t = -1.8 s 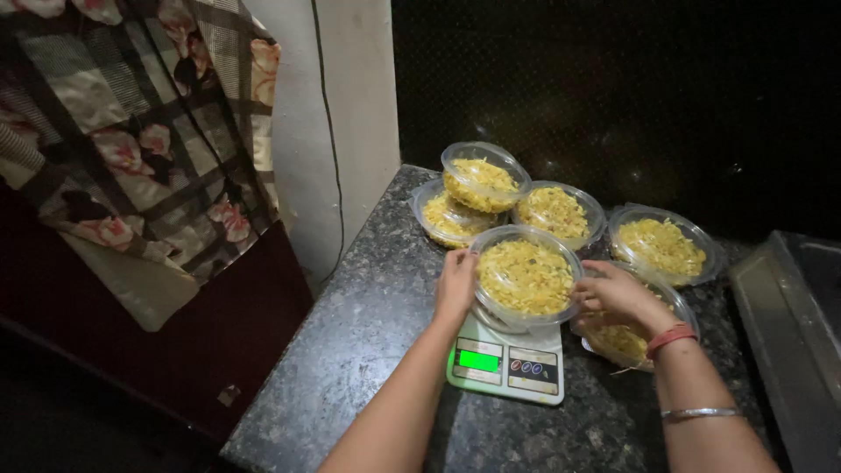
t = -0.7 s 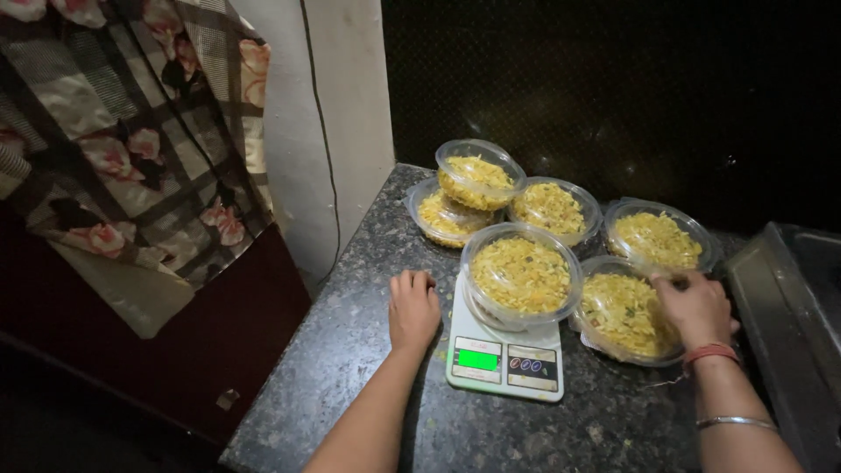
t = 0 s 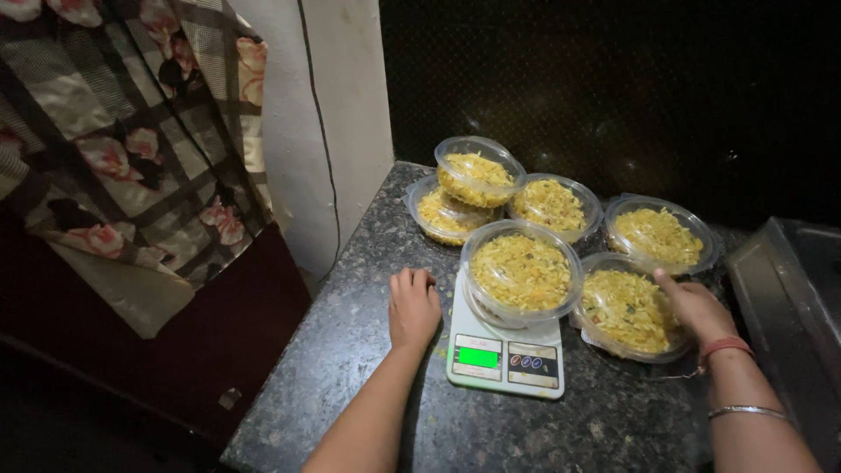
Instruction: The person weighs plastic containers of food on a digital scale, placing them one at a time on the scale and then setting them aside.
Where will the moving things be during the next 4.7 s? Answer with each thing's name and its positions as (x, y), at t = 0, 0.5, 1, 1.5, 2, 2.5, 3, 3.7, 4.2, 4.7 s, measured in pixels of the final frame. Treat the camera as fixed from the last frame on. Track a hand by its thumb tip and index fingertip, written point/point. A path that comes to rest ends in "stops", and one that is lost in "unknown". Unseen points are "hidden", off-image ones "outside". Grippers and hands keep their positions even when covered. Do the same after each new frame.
clear lidded container of yellow food: (632, 309) (632, 309) (632, 309) (632, 309) (632, 309) (632, 309) (632, 309) (632, 309) (647, 317) (646, 319)
left hand: (433, 291)/(429, 282) (433, 291)/(430, 284) (433, 291)/(430, 282) (433, 291)/(430, 282) (432, 289)/(430, 280) (433, 289)/(430, 280) (433, 287)/(430, 280) (434, 287)/(431, 280) (435, 289)/(433, 280) (440, 245)/(444, 268)
right hand: (656, 271)/(671, 291) (655, 273)/(673, 291) (671, 268)/(683, 291) (673, 268)/(684, 295) (672, 267)/(683, 291) (667, 269)/(677, 290) (663, 271)/(677, 290) (683, 279)/(684, 304) (696, 311)/(700, 322) (696, 302)/(694, 309)

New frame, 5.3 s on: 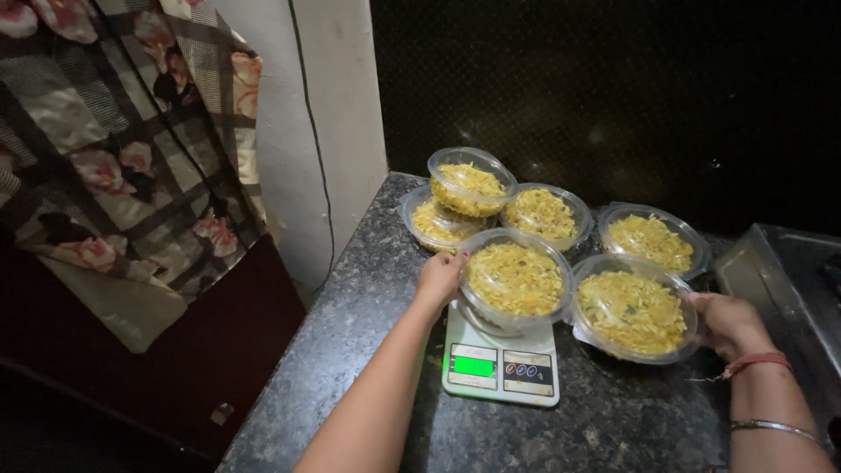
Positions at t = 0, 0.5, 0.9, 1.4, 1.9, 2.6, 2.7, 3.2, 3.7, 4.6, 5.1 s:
clear lidded container of yellow food: (515, 280) (417, 275) (399, 297) (395, 304) (393, 304) (393, 304) (393, 304) (393, 305) (395, 306) (420, 276) (485, 272)
clear lidded container of yellow food: (632, 311) (541, 295) (515, 293) (510, 292) (510, 292) (510, 292) (510, 292) (510, 292) (510, 295) (574, 301) (610, 315)
left hand: (466, 253)/(459, 273) (360, 258)/(369, 260) (345, 273)/(360, 271) (331, 258)/(346, 263) (307, 262)/(332, 265) (313, 263)/(335, 266) (314, 263)/(338, 267) (339, 271)/(348, 271) (354, 271)/(352, 280) (371, 242)/(379, 242) (435, 231)/(440, 231)
right hand: (692, 293)/(677, 297) (596, 278)/(583, 282) (570, 275)/(559, 277) (623, 271)/(581, 288) (626, 274)/(581, 292) (619, 276)/(580, 293) (619, 276)/(580, 294) (593, 271)/(573, 292) (568, 286)/(554, 290) (636, 286)/(621, 286) (661, 300)/(653, 302)

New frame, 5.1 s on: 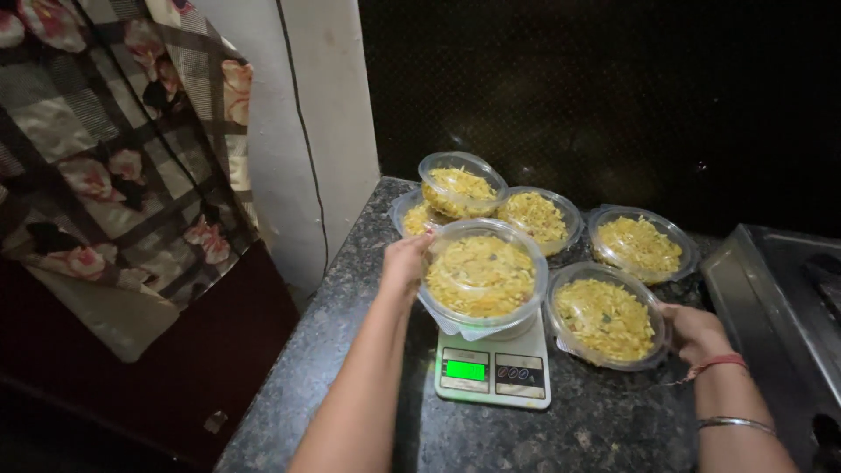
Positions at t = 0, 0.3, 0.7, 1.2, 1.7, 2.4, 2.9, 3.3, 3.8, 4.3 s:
clear lidded container of yellow food: (481, 276) (518, 275) (571, 278) (617, 291) (625, 288) (626, 295) (620, 298) (623, 301) (635, 309) (649, 311)
clear lidded container of yellow food: (606, 318) (614, 328) (614, 328) (614, 328) (614, 328) (614, 328) (614, 328) (614, 328) (616, 349) (637, 349)
clear lidded container of yellow food: (640, 246) (640, 246) (640, 246) (640, 246) (640, 246) (645, 239) (648, 188) (600, 200) (588, 212) (572, 228)
left hand: (430, 236)/(436, 235) (468, 233)/(472, 232) (519, 227)/(520, 234) (559, 253)/(557, 254) (572, 255)/(560, 267) (577, 262)/(565, 268) (561, 264)/(546, 271) (567, 273)/(543, 280) (576, 283)/(574, 303) (594, 291)/(599, 306)
right hand: (656, 302)/(648, 304) (641, 255)/(633, 257) (623, 252)/(610, 263) (670, 268)/(657, 268) (686, 247)/(676, 255) (698, 239)/(690, 242) (718, 200)/(708, 202) (675, 202)/(658, 202) (658, 211)/(646, 209) (641, 227)/(629, 223)

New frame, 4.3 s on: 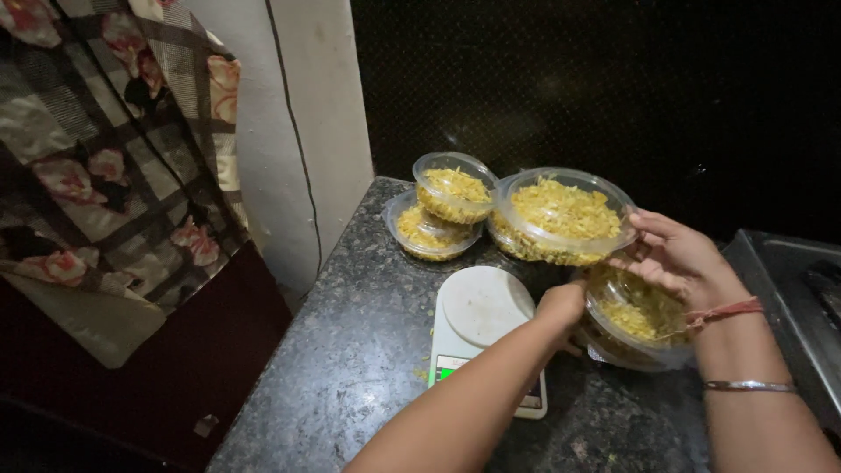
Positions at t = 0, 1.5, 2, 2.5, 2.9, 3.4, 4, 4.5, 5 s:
clear lidded container of yellow food: (631, 340) (602, 327) stops
clear lidded container of yellow food: (565, 217) (497, 280) (495, 288) (495, 286) (495, 286) (490, 284) (481, 272) (482, 284) (483, 289)
white digital kitchen scale: (488, 346) (488, 346) (488, 346) (488, 346) (488, 346) (488, 346) (482, 330) (484, 346) (479, 356)
left hand: (589, 282)/(593, 297) (453, 270)/(445, 260) (433, 258)/(434, 262) (394, 260)/(400, 270) (407, 263)/(415, 279) (434, 271)/(450, 271) (436, 266)/(444, 263) (441, 275)/(444, 277) (441, 276)/(444, 276)
right hand: (636, 215)/(624, 211) (552, 277)/(547, 263) (557, 298)/(555, 282) (567, 272)/(581, 265) (537, 288)/(575, 263) (511, 292)/(547, 266) (511, 281)/(554, 261) (527, 296)/(521, 306) (530, 303)/(523, 318)

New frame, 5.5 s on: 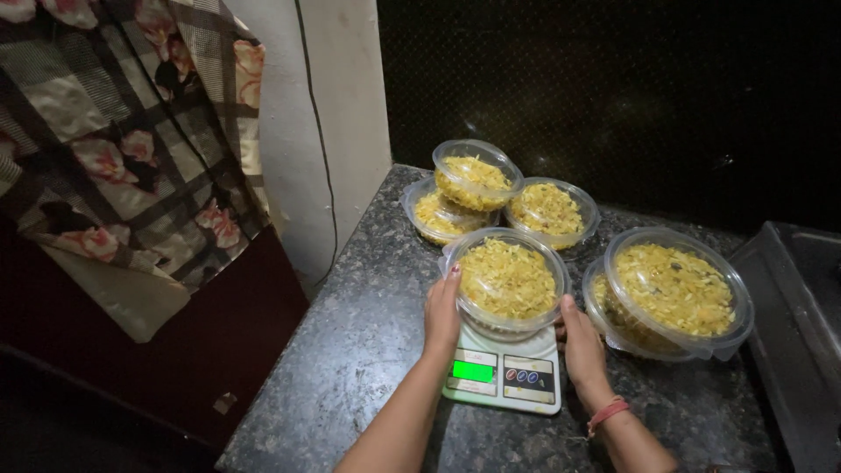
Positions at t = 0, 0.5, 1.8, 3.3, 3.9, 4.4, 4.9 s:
left hand: (452, 272)/(460, 273) (462, 277)/(466, 272) (413, 274)/(437, 269) (431, 274)/(448, 267) (445, 281)/(449, 270) (436, 276)/(450, 270) (423, 272)/(451, 269)
right hand: (572, 301)/(550, 317) (573, 309)/(557, 305) (569, 311)/(565, 300) (568, 308)/(561, 296) stops

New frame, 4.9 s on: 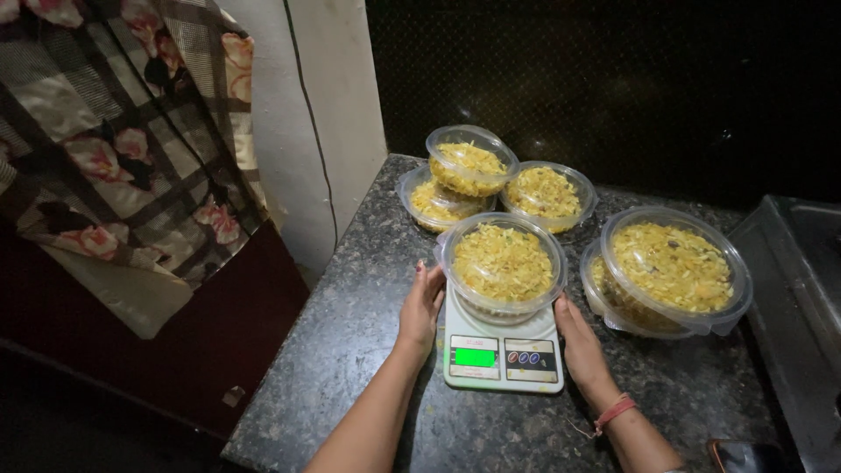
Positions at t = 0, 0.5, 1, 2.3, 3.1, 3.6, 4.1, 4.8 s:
clear lidded container of yellow food: (502, 264) (502, 264) (502, 264) (502, 264) (503, 268) (501, 270) (501, 265) (511, 317)
left hand: (417, 268)/(446, 264) (422, 269)/(448, 265) (433, 275)/(445, 268) (442, 277)/(444, 264) (445, 275)/(450, 280) (445, 267)/(447, 280) (443, 231)/(448, 236) (487, 245)/(471, 258)
right hand: (564, 301)/(552, 290) (562, 302)/(551, 290) (562, 303)/(550, 291) (559, 294)/(552, 300) (554, 290)/(546, 294) (553, 291)/(547, 300) (565, 279)/(554, 276) (556, 261)/(545, 262)

